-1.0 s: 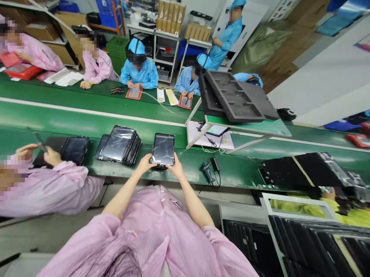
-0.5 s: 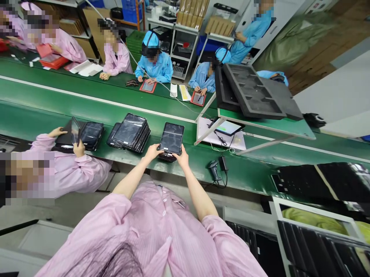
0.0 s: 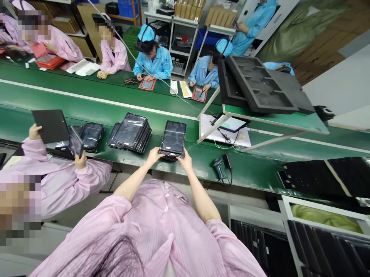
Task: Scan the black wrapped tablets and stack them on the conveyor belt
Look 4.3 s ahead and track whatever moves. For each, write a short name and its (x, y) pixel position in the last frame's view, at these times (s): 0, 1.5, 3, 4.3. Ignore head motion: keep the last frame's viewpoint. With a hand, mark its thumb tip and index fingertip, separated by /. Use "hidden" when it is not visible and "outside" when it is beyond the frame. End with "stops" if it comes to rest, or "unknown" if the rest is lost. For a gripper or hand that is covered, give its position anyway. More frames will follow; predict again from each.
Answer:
left hand: (163, 155)/(162, 151) (164, 153)/(163, 150) (166, 149)/(163, 140) (169, 136)/(166, 137)
right hand: (177, 157)/(182, 147) (175, 155)/(181, 146) (176, 153)/(183, 144) (216, 166)/(220, 164)

